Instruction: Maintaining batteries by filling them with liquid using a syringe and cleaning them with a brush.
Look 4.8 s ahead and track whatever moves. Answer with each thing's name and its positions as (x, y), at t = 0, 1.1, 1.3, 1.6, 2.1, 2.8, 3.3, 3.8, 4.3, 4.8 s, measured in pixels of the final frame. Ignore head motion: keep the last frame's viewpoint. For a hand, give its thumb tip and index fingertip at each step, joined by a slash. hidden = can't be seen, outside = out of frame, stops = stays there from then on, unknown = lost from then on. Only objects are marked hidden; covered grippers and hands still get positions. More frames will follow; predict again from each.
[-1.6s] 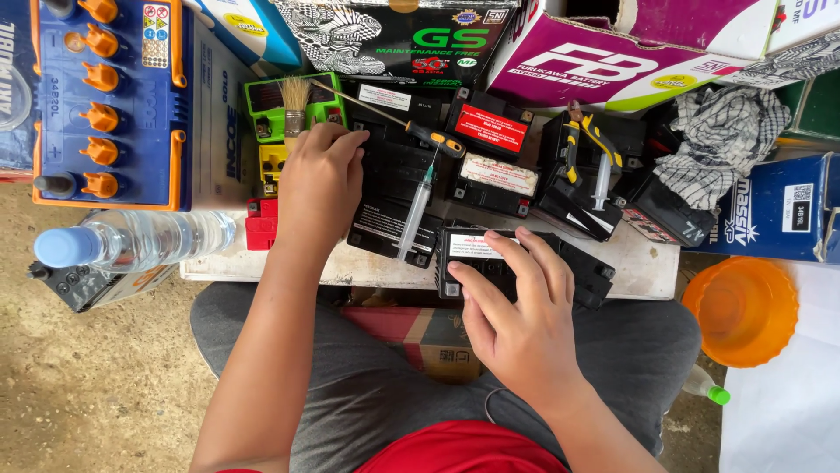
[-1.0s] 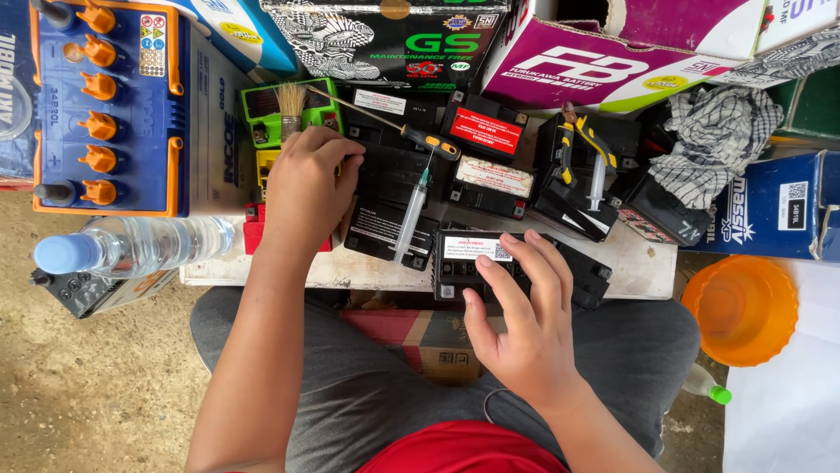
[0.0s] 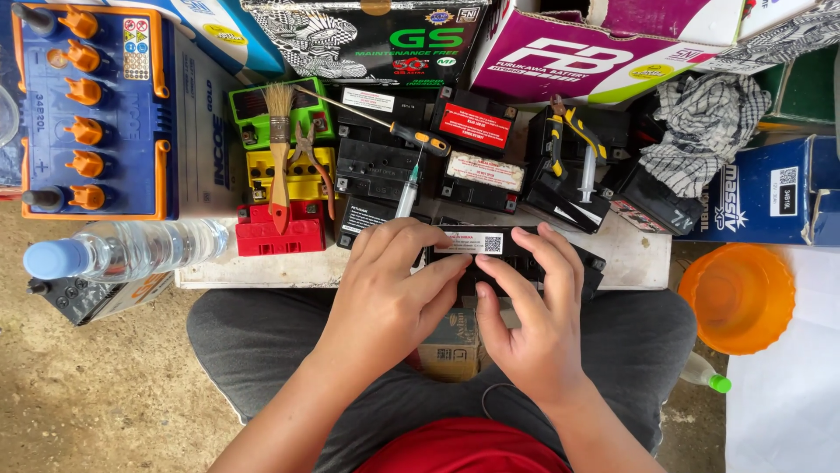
left hand: (455, 267)/(465, 256) (365, 222)/(371, 201) (353, 202)/(354, 184) (339, 176)/(351, 152) (341, 172)/(345, 158) (480, 273)/(483, 259) (468, 269)/(476, 244) (462, 276)/(467, 241) stops
right hand: (487, 280)/(481, 257) (496, 281)/(463, 266) (497, 281)/(461, 265) (494, 281)/(462, 264) (497, 284)/(511, 256) (505, 289)/(502, 265) (505, 288)/(495, 265) (506, 284)/(486, 262) (497, 279)/(485, 258) (494, 276)/(486, 252)

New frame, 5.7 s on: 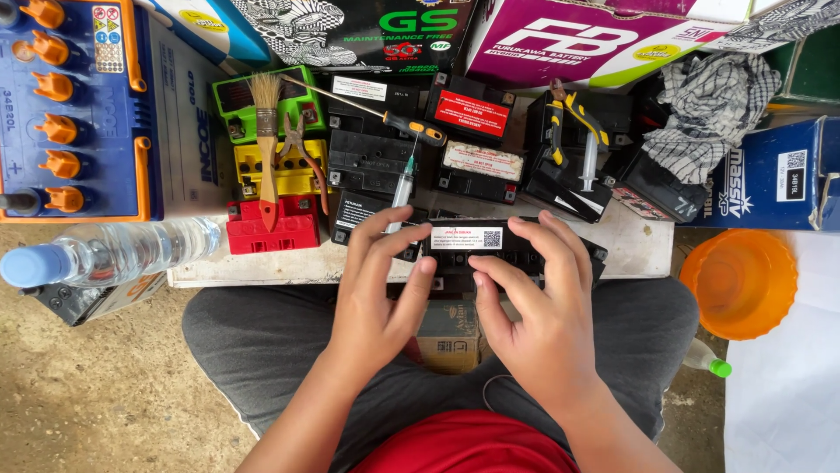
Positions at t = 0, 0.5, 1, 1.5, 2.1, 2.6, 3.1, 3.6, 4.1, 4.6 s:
left hand: (425, 263)/(423, 228) (350, 179)/(346, 153) (351, 174)/(351, 155) (351, 173)/(350, 163) (388, 218)/(385, 208) (430, 266)/(429, 249) (467, 261)/(470, 249) (470, 264)/(474, 245) (466, 269)/(472, 257) (464, 273)/(469, 252)
right hand: (485, 270)/(475, 260) (480, 268)/(475, 261) (490, 262)/(487, 255) (488, 264)/(481, 259) (478, 262)/(481, 258) (493, 263)/(490, 265) (542, 273)/(537, 279) (532, 278)/(528, 282) (530, 273)/(528, 275) (516, 256)/(513, 263)

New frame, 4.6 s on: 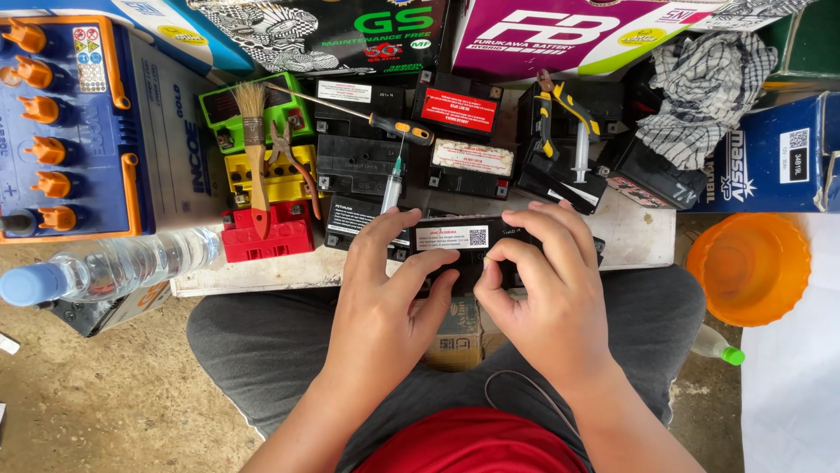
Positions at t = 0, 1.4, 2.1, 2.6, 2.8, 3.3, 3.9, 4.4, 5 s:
left hand: (447, 272)/(450, 251) (448, 274)/(455, 249) (427, 271)/(434, 231) (427, 270)/(429, 228) (427, 270)/(429, 227) (427, 270)/(429, 227) (426, 269)/(428, 227) (357, 178)/(359, 148) (357, 161)/(365, 153)
right hand: (500, 252)/(496, 259) (493, 260)/(493, 250) (487, 268)/(485, 259) (494, 260)/(486, 260) (492, 258)/(487, 253) (494, 264)/(486, 258) (492, 265)/(482, 256) (494, 265)/(479, 256) (546, 272)/(561, 251)

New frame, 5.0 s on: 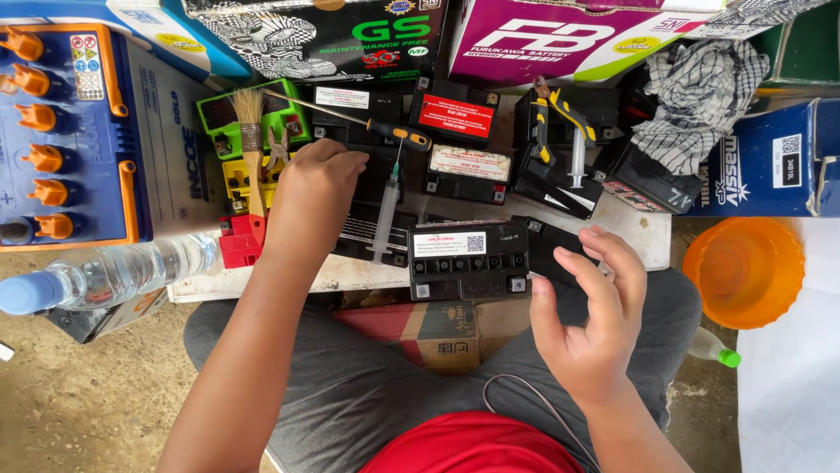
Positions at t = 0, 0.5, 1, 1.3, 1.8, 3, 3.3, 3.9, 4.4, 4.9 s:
left hand: (357, 167)/(364, 159) (356, 159)/(360, 157) (505, 289)/(517, 280) (519, 304)/(525, 291) (481, 269)/(488, 242) (457, 263)/(456, 232) (463, 264)/(457, 234) (501, 312)/(494, 283) (497, 288)/(478, 243) (495, 292)/(466, 220)
right hand: (546, 278)/(561, 256) (551, 279)/(557, 261) (530, 287)/(540, 290) (526, 300)/(534, 299) (521, 259)/(517, 258) (520, 268)/(497, 259) (519, 273)/(499, 265) (516, 311)/(526, 306) (531, 265)/(531, 252) (529, 271)/(527, 251)

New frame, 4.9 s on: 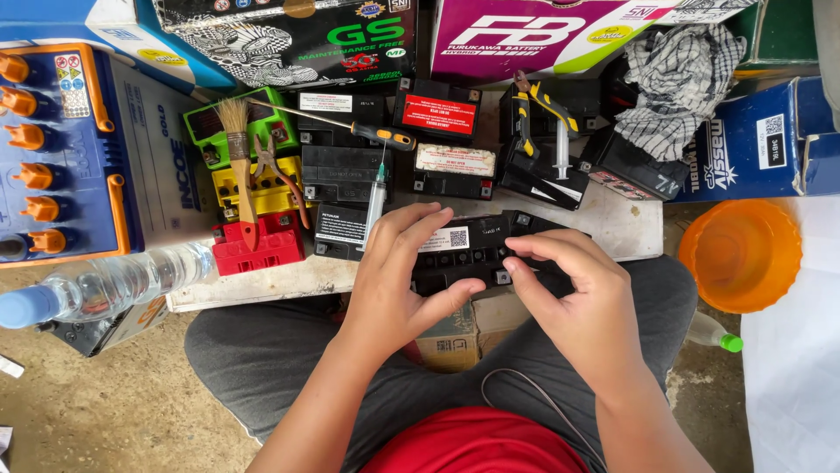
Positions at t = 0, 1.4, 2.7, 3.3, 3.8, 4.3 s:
right hand: (512, 262)/(509, 242) (512, 260)/(506, 249) (516, 248)/(508, 251) (523, 261)/(505, 252) (524, 279)/(506, 263) (522, 281)/(508, 266)

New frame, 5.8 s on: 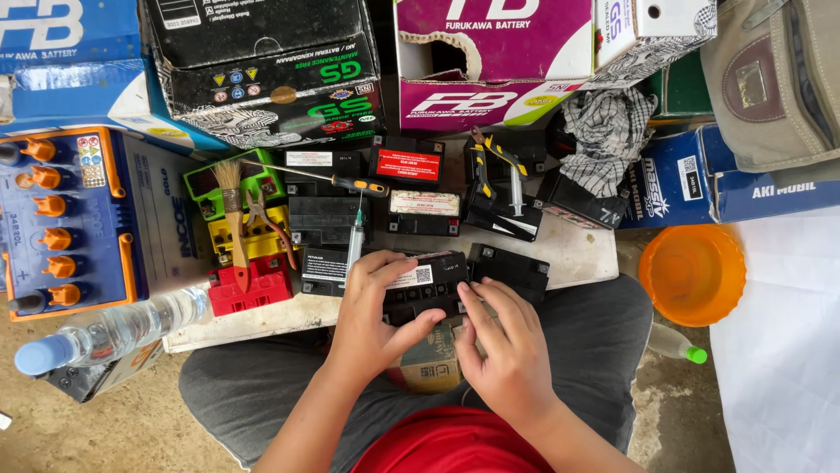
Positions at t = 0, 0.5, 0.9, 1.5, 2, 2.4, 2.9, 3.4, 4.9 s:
right hand: (472, 315)/(462, 286) (480, 301)/(463, 286) (480, 304)/(465, 287) (476, 299)/(465, 285) (471, 283)/(463, 279) (471, 281)/(467, 280) (466, 286)/(465, 280) (472, 286)/(466, 284) (474, 294)/(463, 291)

